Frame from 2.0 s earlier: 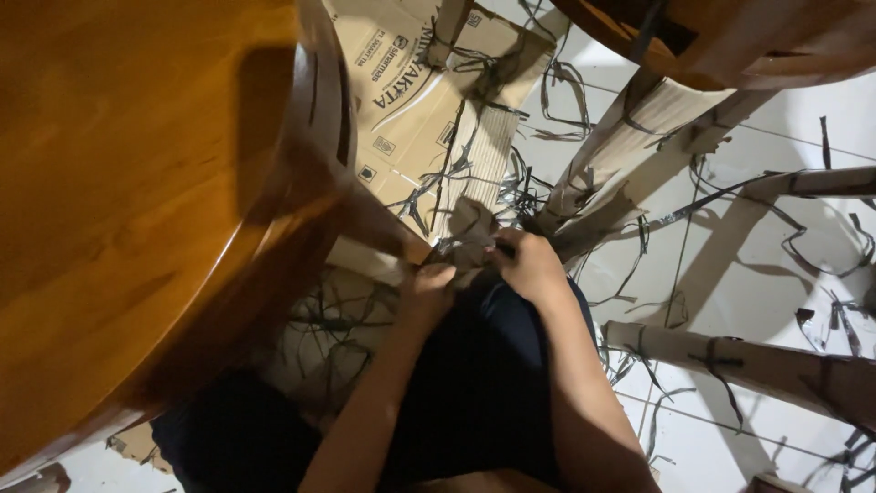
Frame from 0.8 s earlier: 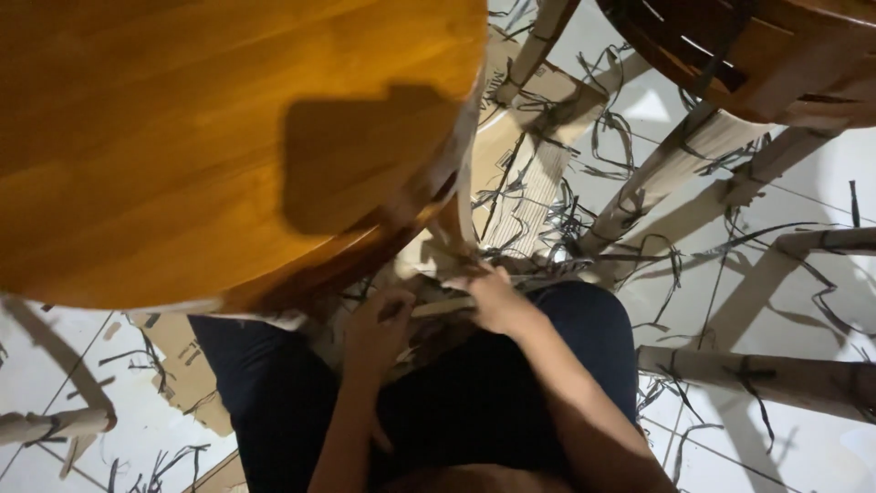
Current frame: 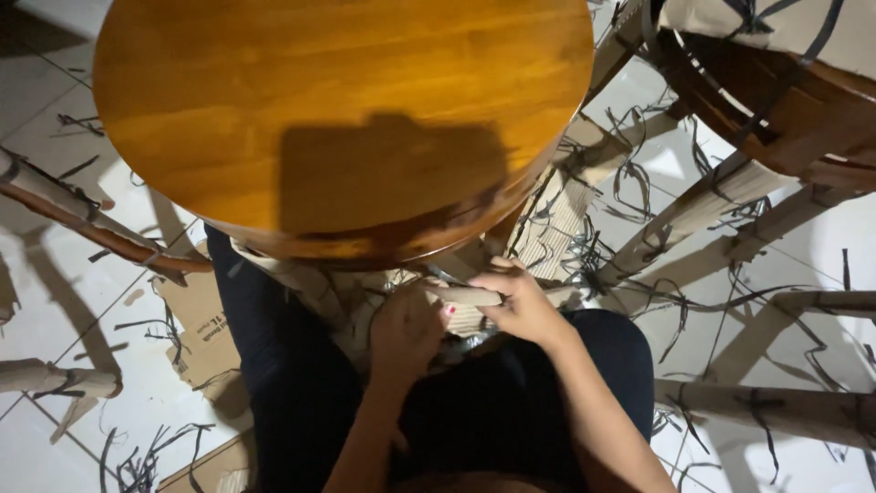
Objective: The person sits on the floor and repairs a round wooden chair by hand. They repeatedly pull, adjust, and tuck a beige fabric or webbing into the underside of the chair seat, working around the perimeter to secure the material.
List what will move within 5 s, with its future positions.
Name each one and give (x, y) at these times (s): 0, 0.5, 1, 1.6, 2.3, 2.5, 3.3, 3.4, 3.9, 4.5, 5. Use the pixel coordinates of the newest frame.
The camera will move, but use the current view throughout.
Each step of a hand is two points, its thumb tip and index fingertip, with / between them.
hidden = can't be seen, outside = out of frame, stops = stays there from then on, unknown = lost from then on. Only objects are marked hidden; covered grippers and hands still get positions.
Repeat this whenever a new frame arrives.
torn beige cardboard piece: (458, 304) (434, 303) (468, 301) (513, 268) (526, 273) (528, 276) (527, 284) (525, 277) (504, 275) (499, 266) (502, 254)
black plastic tie strip: (445, 275) (478, 282) (526, 323) (586, 264) (589, 242) (596, 252) (553, 292) (547, 289) (524, 263) (512, 235) (511, 250)
left hand: (446, 309)/(425, 294) (412, 309)/(393, 283) (489, 326)/(456, 268) (477, 290)/(463, 267) (491, 293)/(485, 300) (490, 293)/(477, 312) (512, 306)/(495, 283) (508, 302)/(490, 281) (474, 275)/(458, 273) (450, 257)/(446, 264) (488, 297)/(468, 291)
right hand: (472, 301)/(471, 292) (456, 305)/(467, 281) (488, 324)/(481, 325) (542, 268)/(571, 267) (559, 265)/(584, 265) (558, 278)/(601, 273) (564, 281)/(559, 277) (560, 278)/(554, 267) (541, 242)/(541, 238) (514, 214)/(525, 212) (517, 221)/(533, 209)

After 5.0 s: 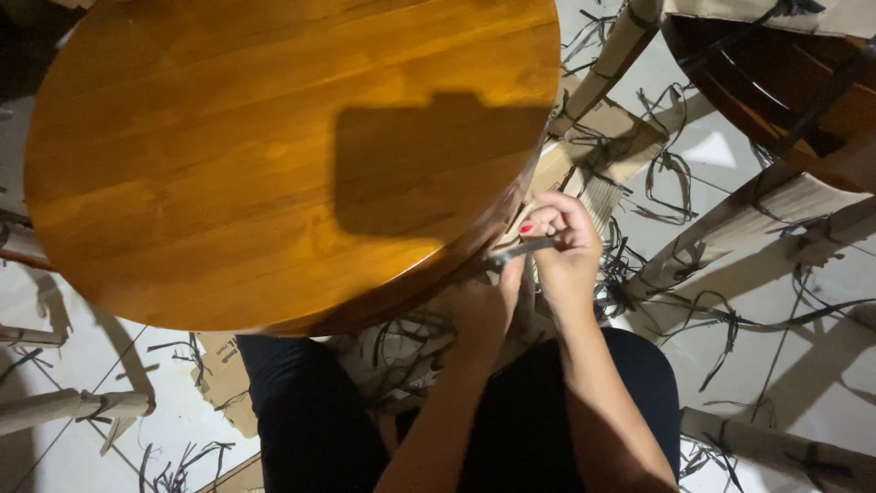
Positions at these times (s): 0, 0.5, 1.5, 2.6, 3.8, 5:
torn beige cardboard piece: (512, 253) (518, 258) (524, 264) (514, 268) (500, 268) (510, 279)
black plastic tie strip: (521, 249) (546, 213) (578, 241) (530, 253) (496, 268) (523, 253)
left hand: (503, 298)/(482, 291) (525, 260)/(503, 258) (523, 246)/(492, 242) (488, 263)/(486, 269) (467, 313)/(477, 295) (510, 276)/(536, 277)
right hand: (520, 220)/(537, 207) (548, 209)/(552, 207) (641, 231)/(641, 230) (514, 262)/(520, 214) (478, 249)/(501, 234) (540, 285)/(533, 254)

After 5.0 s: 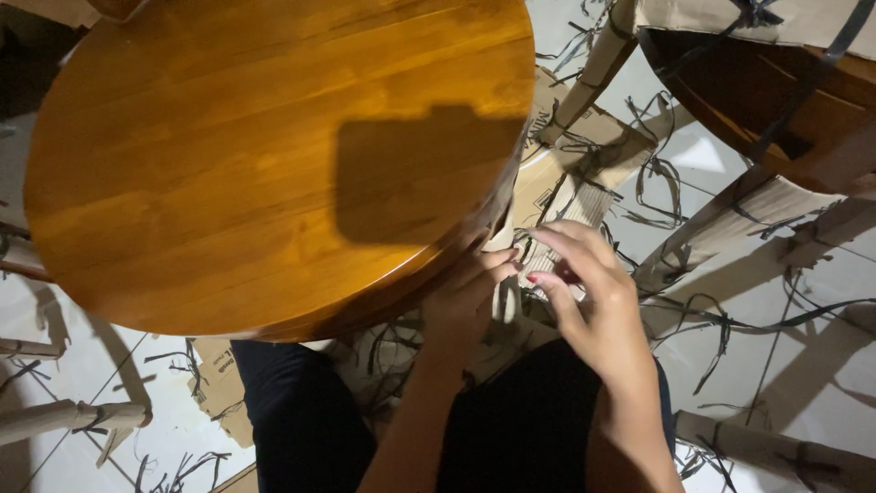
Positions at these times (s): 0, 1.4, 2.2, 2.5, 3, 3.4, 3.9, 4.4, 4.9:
black plastic tie strip: (516, 241) (495, 259) (491, 261) (494, 267) (489, 277) (499, 270) (505, 263) (503, 261) (504, 256)
left hand: (504, 264)/(529, 265) (475, 253)/(461, 240) (474, 263)/(465, 260) (483, 279)/(486, 280) (497, 288)/(503, 299) (486, 280)/(487, 288) (466, 260)/(452, 257) (499, 267)/(490, 267) (486, 271)/(470, 260)
right hand: (533, 271)/(525, 242) (514, 275)/(501, 283) (504, 265)/(498, 264) (502, 274)/(505, 278) (503, 279)/(502, 284) (506, 276)/(515, 279) (551, 247)/(544, 259) (554, 227)/(552, 241) (536, 253)/(537, 266)

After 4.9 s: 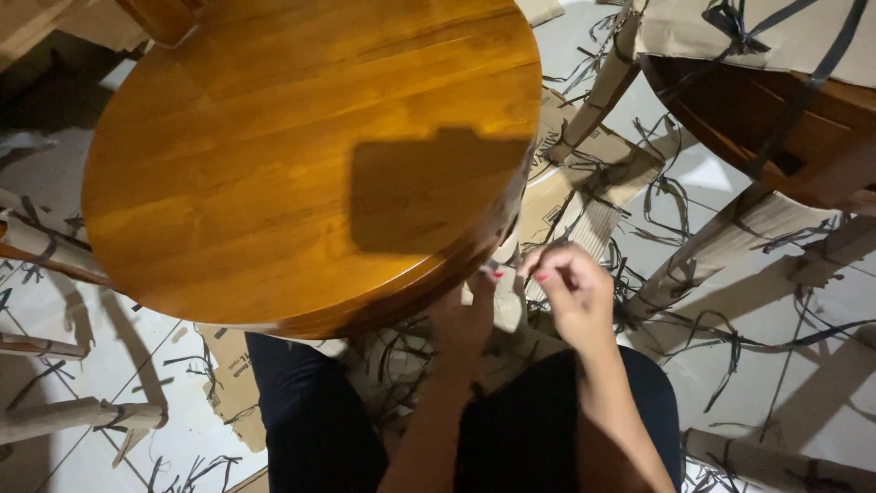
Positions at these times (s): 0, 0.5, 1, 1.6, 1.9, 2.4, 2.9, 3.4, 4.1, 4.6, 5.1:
black plastic tie strip: (508, 267) (492, 274) (492, 274) (494, 276) (489, 274) (492, 272) (493, 271) (484, 271) (499, 276) hidden hidden
left hand: (491, 282)/(476, 271) (496, 287)/(499, 281) (485, 274)/(482, 258) (482, 298)/(482, 289) (492, 299)/(485, 293) (484, 300)/(478, 298) (498, 286)/(492, 284) (511, 270)/(496, 269) (464, 288)/(457, 281) (430, 360)/(430, 338) (453, 364)/(451, 340)
right hand: (538, 262)/(538, 276) (501, 289)/(501, 286) (506, 280)/(501, 279) (504, 277)/(513, 273) (501, 281)/(500, 279) (507, 280)/(504, 273) (512, 281)/(506, 270) (502, 283)/(497, 278) (519, 283)/(517, 276) (510, 356)/(515, 355) (493, 334)/(494, 342)

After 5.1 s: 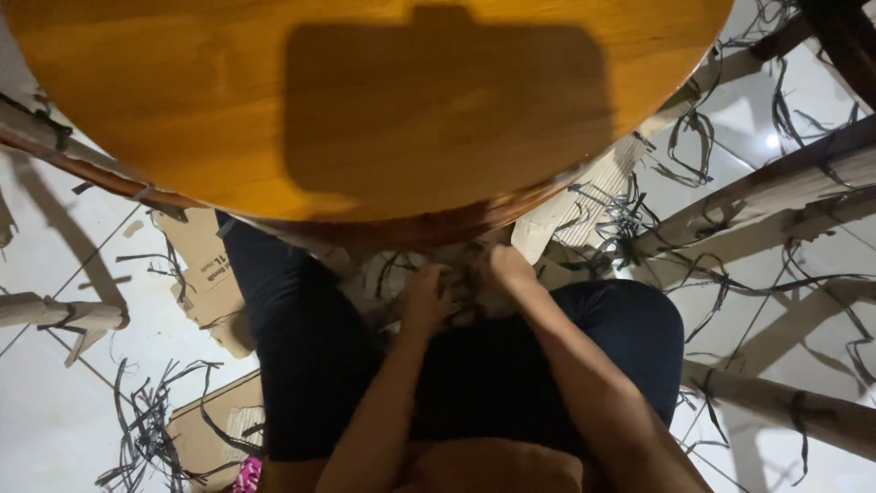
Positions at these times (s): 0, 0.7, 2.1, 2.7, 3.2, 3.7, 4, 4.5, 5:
black plastic tie strip: (465, 278) (472, 260) (525, 279) (526, 274) (562, 252) (641, 239) (563, 212) (539, 197) (516, 230)
left hand: (447, 287)/(446, 263) (481, 272)/(473, 273) (522, 297)/(517, 274) (493, 275)/(498, 274) (491, 275)/(490, 267) (472, 260)/(471, 254) (473, 239)/(476, 232) (427, 219)/(433, 204) (490, 234)/(494, 249)
right hand: (495, 261)/(492, 268) (475, 264)/(508, 288) (530, 284)/(569, 301) (553, 270)/(551, 260) (601, 260)/(598, 252) (632, 238)/(634, 230) (559, 213)/(553, 205) (541, 204)/(538, 195) (531, 231)/(525, 232)

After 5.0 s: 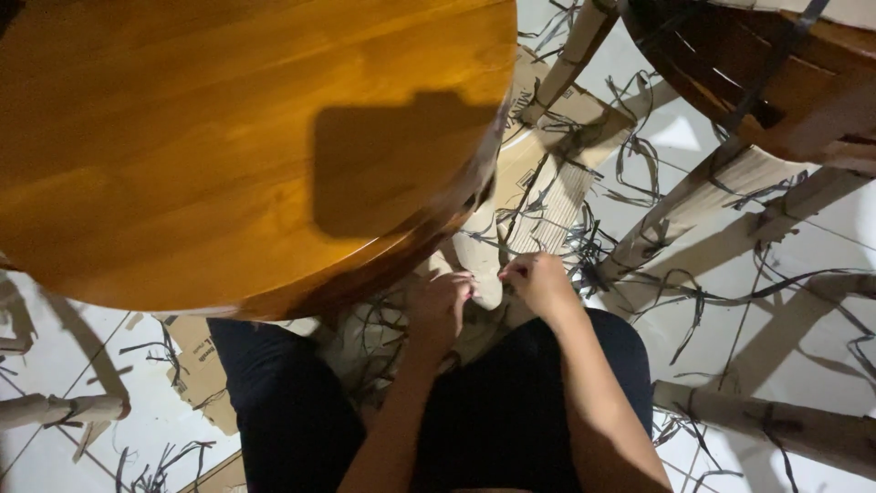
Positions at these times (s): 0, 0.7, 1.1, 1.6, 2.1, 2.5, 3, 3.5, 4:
black plastic tie strip: (490, 278) (483, 279) (491, 272) (485, 278) (479, 276) (480, 284) stops
left hand: (463, 286)/(470, 300) (473, 277)/(481, 286) (481, 284)/(490, 279) (475, 275)/(475, 273) (472, 284)/(464, 273) (483, 295)/(488, 290) (461, 283)/(475, 292) (467, 295)/(476, 307) (459, 283)/(468, 280)
right hand: (507, 276)/(502, 278) (479, 289)/(477, 289) (496, 277)/(502, 270) (486, 286)/(487, 285) (490, 293)/(480, 287) (487, 297)/(484, 297) (481, 294)/(479, 293) (478, 294)/(477, 294) (485, 287)/(484, 286)

